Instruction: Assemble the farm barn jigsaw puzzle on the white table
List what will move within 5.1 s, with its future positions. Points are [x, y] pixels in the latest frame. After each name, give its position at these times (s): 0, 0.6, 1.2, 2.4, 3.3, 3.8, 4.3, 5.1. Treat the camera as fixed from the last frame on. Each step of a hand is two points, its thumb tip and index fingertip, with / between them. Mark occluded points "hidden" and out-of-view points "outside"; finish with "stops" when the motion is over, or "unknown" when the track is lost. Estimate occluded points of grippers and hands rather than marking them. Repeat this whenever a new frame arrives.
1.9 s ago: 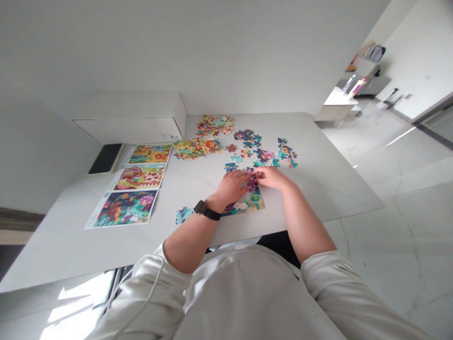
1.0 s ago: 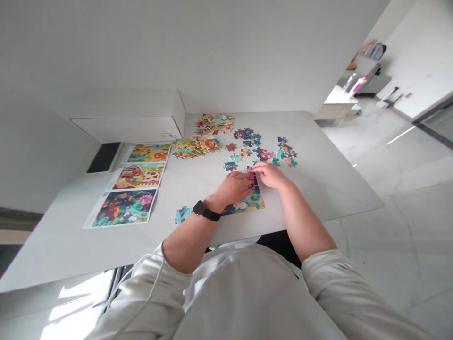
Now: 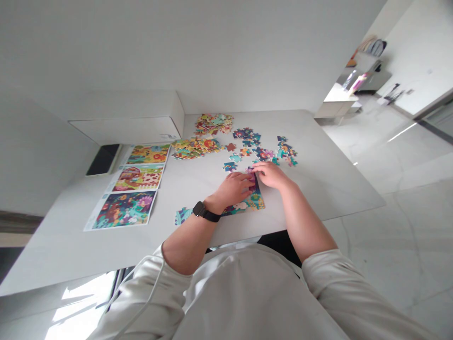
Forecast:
left hand: [250, 191]/[256, 186] [252, 194]/[256, 186] [251, 194]/[254, 186] [254, 201]/[254, 184] [243, 187]/[241, 172] [236, 179]/[234, 168] [240, 179]/[241, 172] [241, 181]/[244, 174]
right hand: [261, 173]/[250, 174] [258, 175]/[248, 173] [258, 174]/[248, 174] [256, 176]/[245, 173] [255, 175]/[249, 172] [263, 163]/[259, 157] [266, 157]/[264, 154] [302, 145]/[301, 138]

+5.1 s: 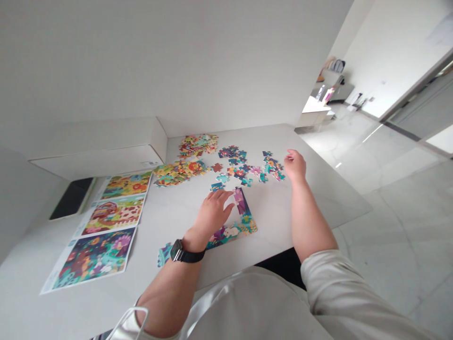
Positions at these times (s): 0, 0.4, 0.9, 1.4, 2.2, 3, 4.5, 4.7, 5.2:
dark blue jigsaw corner piece: hidden hidden hidden hidden hidden [225, 156] [233, 177] stops
left hand: [231, 203]/[234, 195] [232, 201]/[233, 197] [226, 198]/[227, 192] [226, 199]/[227, 191] [217, 183]/[217, 175] [231, 166]/[229, 162] [230, 176]/[224, 175] [228, 178]/[221, 177] [230, 183]/[223, 180]
right hand: [288, 159]/[286, 152] [285, 164]/[283, 161] [273, 179]/[275, 174] [258, 178]/[255, 173] [246, 187]/[240, 184] [250, 179]/[248, 180] [235, 176]/[236, 177] stops

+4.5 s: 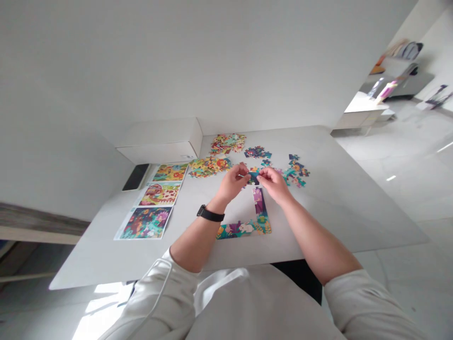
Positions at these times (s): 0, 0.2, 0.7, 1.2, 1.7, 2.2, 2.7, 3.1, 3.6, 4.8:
left hand: [251, 175]/[246, 174] [249, 177]/[243, 176] [250, 182]/[245, 178] [252, 193]/[253, 188] [255, 198]/[256, 189] [256, 198]/[256, 191] [255, 198]/[255, 189] [226, 181]/[227, 174] [240, 192]/[242, 184] [247, 190]/[251, 185]
right hand: [256, 176]/[257, 177] [255, 175]/[258, 176] [256, 177]/[258, 174] [261, 181]/[260, 178] [261, 181]/[259, 178] [260, 184]/[257, 183] [261, 190]/[257, 191] [261, 195]/[257, 190] stops

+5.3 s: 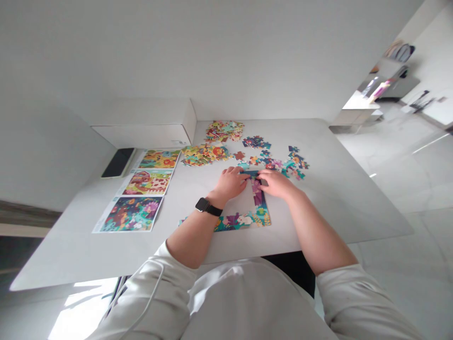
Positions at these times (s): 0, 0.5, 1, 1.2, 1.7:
left hand: [245, 182]/[250, 178] [235, 183]/[236, 168] [201, 223]/[204, 212] [200, 224]/[209, 219] [206, 224]/[212, 220]
right hand: [259, 186]/[255, 181] [258, 186]/[254, 180] [250, 192]/[246, 181] stops

